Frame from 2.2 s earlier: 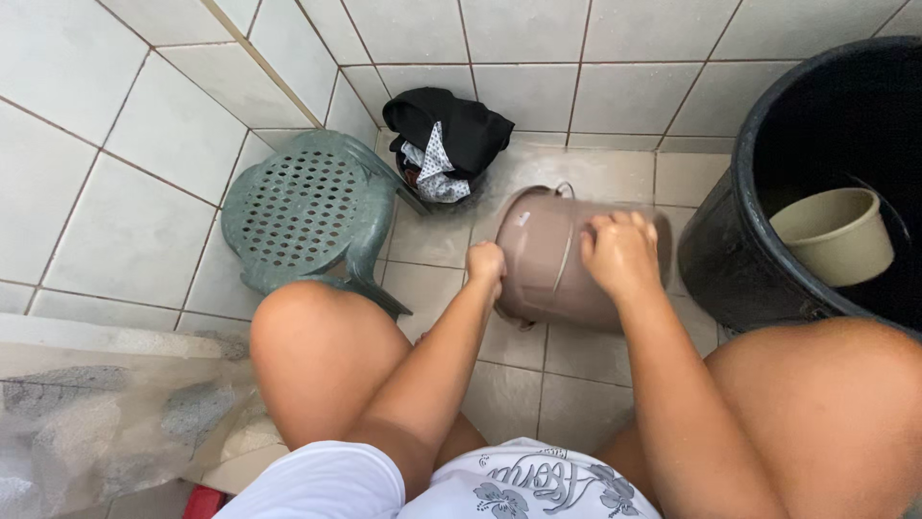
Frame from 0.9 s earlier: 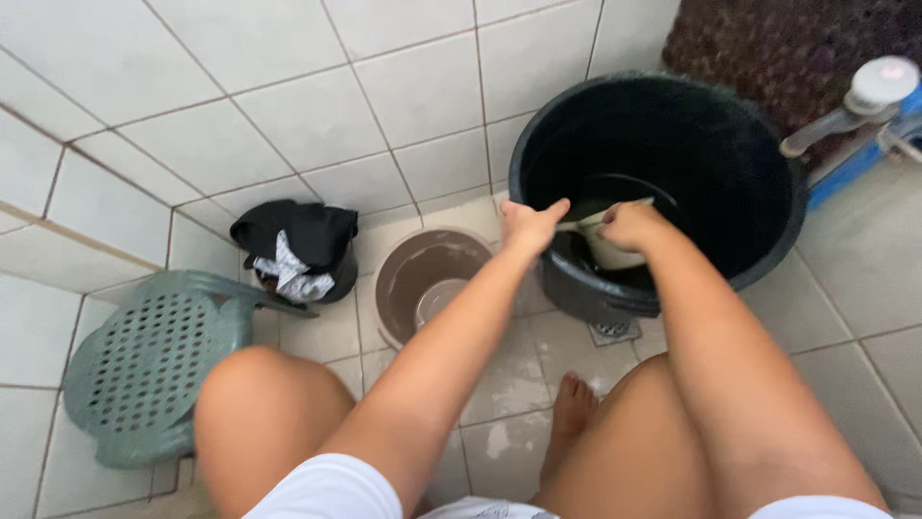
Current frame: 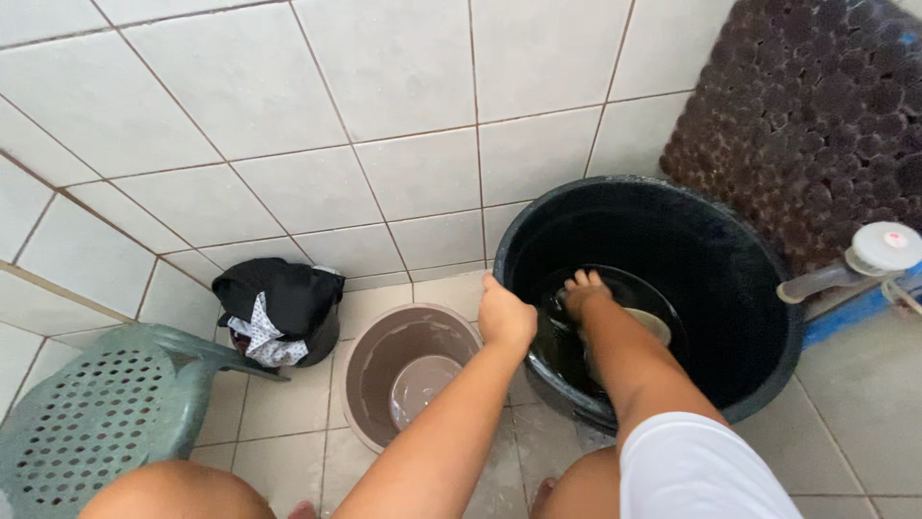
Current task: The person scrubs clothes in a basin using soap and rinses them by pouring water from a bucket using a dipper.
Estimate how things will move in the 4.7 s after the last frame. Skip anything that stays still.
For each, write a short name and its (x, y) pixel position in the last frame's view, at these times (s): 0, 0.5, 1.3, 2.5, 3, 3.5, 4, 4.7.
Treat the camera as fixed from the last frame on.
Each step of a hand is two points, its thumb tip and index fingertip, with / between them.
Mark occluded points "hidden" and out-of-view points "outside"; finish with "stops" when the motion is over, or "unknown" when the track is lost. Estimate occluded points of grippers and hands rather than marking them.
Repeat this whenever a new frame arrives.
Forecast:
brown plastic bucket: (412, 378) (412, 378) (412, 378) (436, 335) (437, 324) (442, 320) (446, 325) (439, 325)
cream plastic dipper: (637, 332) (595, 293) (533, 294) (226, 345) (569, 278) (537, 316) (416, 281) (290, 287)
left hand: (521, 306)/(489, 279) (517, 297)/(492, 274) (515, 287)/(490, 270) (477, 396)/(460, 387) (475, 386)/(465, 379) stops
right hand: (575, 312)/(563, 298) (603, 304)/(600, 297) (575, 301)/(566, 301) (491, 275)/(467, 215) (636, 274)/(628, 247) (587, 340)/(585, 336) (569, 258)/(590, 203) (493, 255)/(460, 205)

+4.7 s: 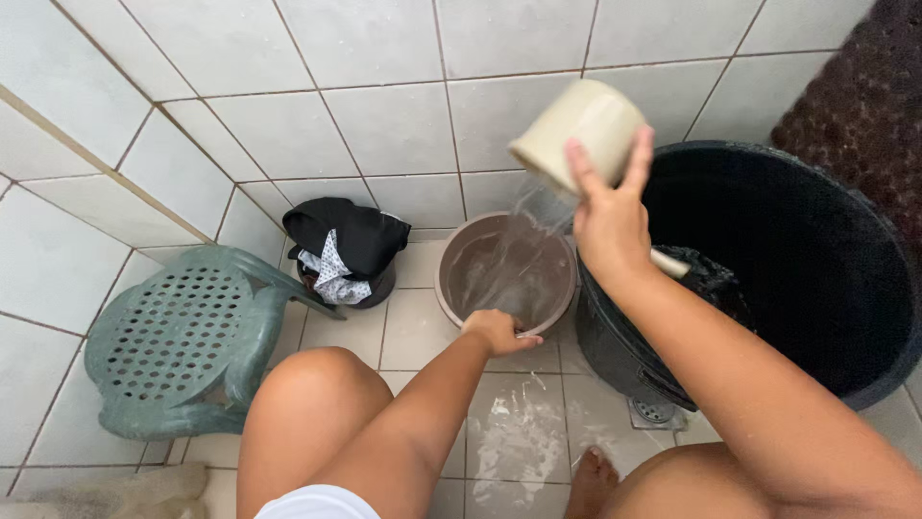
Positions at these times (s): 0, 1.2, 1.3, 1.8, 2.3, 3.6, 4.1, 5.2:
cream plastic dipper: (581, 137) (636, 263) (648, 237) (629, 161) (565, 139) (658, 223) (618, 172) (695, 312)
left hand: (541, 344)/(520, 331) (539, 343)/(524, 332) (539, 342)/(524, 330) (540, 345)/(524, 332) (539, 346)/(523, 335) (540, 346)/(526, 333) (543, 350)/(529, 298) (537, 352)/(510, 345)
right hand: (591, 204)/(565, 143) (655, 268)/(647, 265) (667, 251)/(669, 241) (640, 195)/(673, 124) (589, 197)/(546, 149) (675, 241)/(680, 223) (631, 212)/(659, 143) (661, 322)/(659, 305)

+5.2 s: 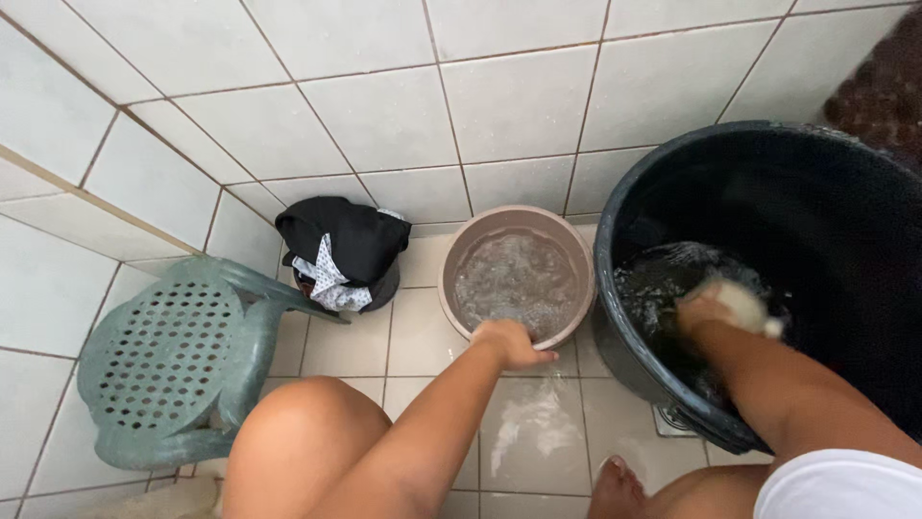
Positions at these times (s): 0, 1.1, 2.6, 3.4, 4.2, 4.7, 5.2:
brown plastic bucket: (516, 280) (516, 273) (513, 277) (512, 271) (517, 273) (512, 301) (467, 343)
cream plastic dipper: (732, 307) (671, 196) (638, 301) (697, 204) (719, 232) (742, 495) (742, 495)
left hand: (556, 361)/(525, 348) (555, 356)/(520, 347) (553, 359)/(521, 347) (555, 356)/(531, 339) (563, 352)/(519, 335) (548, 399)/(510, 370) (462, 463)/(447, 415)
right hand: (692, 319)/(689, 298) (668, 218)/(712, 140) (655, 304)/(667, 287) (675, 217)/(727, 145) (642, 243)/(685, 163) (572, 289)/(573, 249) (489, 306)/(474, 283)

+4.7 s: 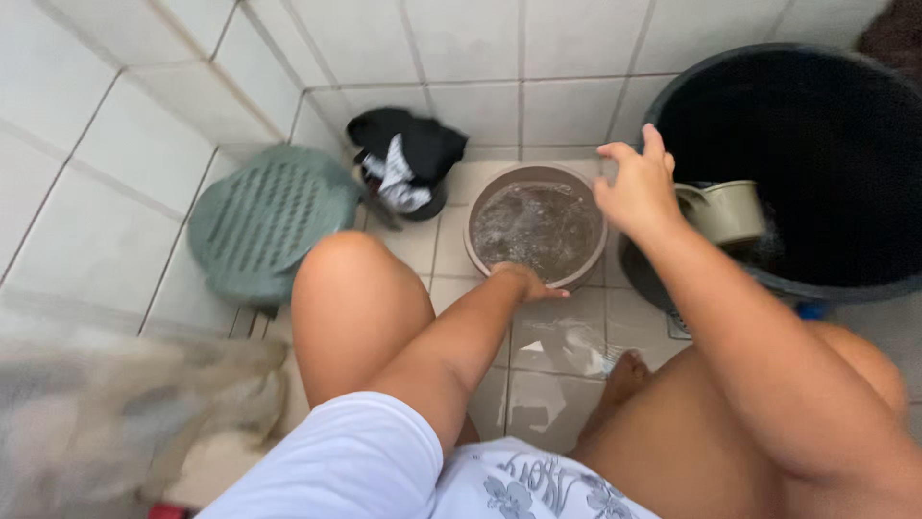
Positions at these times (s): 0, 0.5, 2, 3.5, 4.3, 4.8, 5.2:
brown plastic bucket: (536, 228) (484, 276) (423, 224) stops
bundle of black and patterned white clothes: (405, 154) (405, 154) (310, 70) (354, 97) (360, 114) (358, 112) (348, 102)
bunch of yellow, gray and white clothes: hidden hidden (320, 70) (377, 135) (347, 129) (372, 112) (294, 53)
left hand: (568, 298)/(533, 282) (489, 351)/(473, 323) (304, 91)/(276, 81) (346, 113)/(321, 102) (344, 126)/(328, 126) (346, 125)/(331, 126) (339, 115)/(315, 109)
right hand: (600, 183)/(603, 150) (522, 212)/(509, 195) (447, 166)/(455, 154) (440, 183)/(441, 186) (443, 173)/(447, 173) (456, 184)/(455, 158) (430, 194)/(431, 176)

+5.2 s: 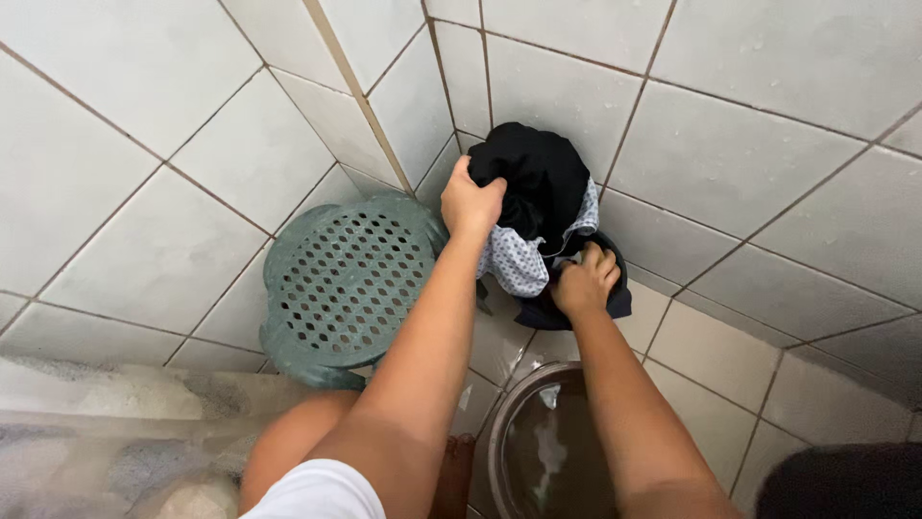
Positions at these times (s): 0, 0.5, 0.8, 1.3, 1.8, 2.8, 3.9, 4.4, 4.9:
bundle of black and patterned white clothes: (530, 196) (514, 188) (525, 221) (501, 189) (496, 191) (493, 197) (527, 261) (526, 197) (523, 181)
maroon garment: hidden (600, 147) (510, 163) (499, 170) (503, 179) (504, 177) (543, 249) (529, 203) (528, 194)
black garment with white logo: hidden (560, 269) (560, 269) (560, 269) (549, 261) (586, 214) (498, 192) (471, 158) (465, 148)
bunch of yellow, gray and white clothes: (573, 296) (573, 296) (573, 296) (573, 296) (573, 296) (573, 296) (573, 296) (570, 272) (552, 260)
left hand: (500, 180)/(476, 161) (484, 173)/(468, 161) (474, 167)/(496, 162) (474, 155)/(451, 146) (484, 164)/(454, 150) (483, 164)/(455, 154) (488, 171)/(511, 168) (465, 147)/(478, 150) (463, 142)/(477, 142)
right hand: (553, 287)/(563, 267) (628, 130)/(640, 99) (524, 191)/(528, 153) (564, 252)/(581, 204) (548, 310)/(540, 234) (596, 220)/(626, 177) (540, 196)/(562, 139) (543, 290)/(561, 235) (563, 256)/(577, 246)

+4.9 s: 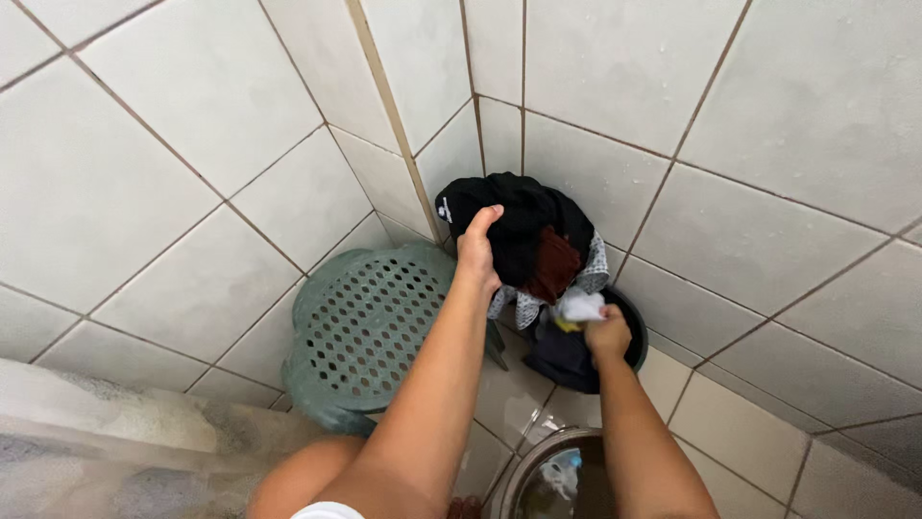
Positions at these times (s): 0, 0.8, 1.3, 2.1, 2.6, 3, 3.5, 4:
bundle of black and patterned white clothes: (555, 257) (594, 392) (573, 407) outside stops
maroon garment: (555, 262) (630, 369) hidden hidden hidden hidden hidden hidden
black garment with white logo: (501, 219) (595, 322) (590, 349) (646, 481) stops
bunch of yellow, gray and white clothes: (573, 329) (773, 452) outside outside outside outside outside outside
left hand: (496, 208)/(509, 209) (591, 296)/(589, 309) (646, 385)/(626, 343) (641, 408)/(643, 368) outside outside/(620, 509) outside/(670, 492) outside/(600, 462)
right hand: (582, 323)/(598, 314) (810, 348)/(860, 337) (803, 445)/(837, 417) (788, 502)/(843, 484) outside outside (642, 501)/(639, 491) outside

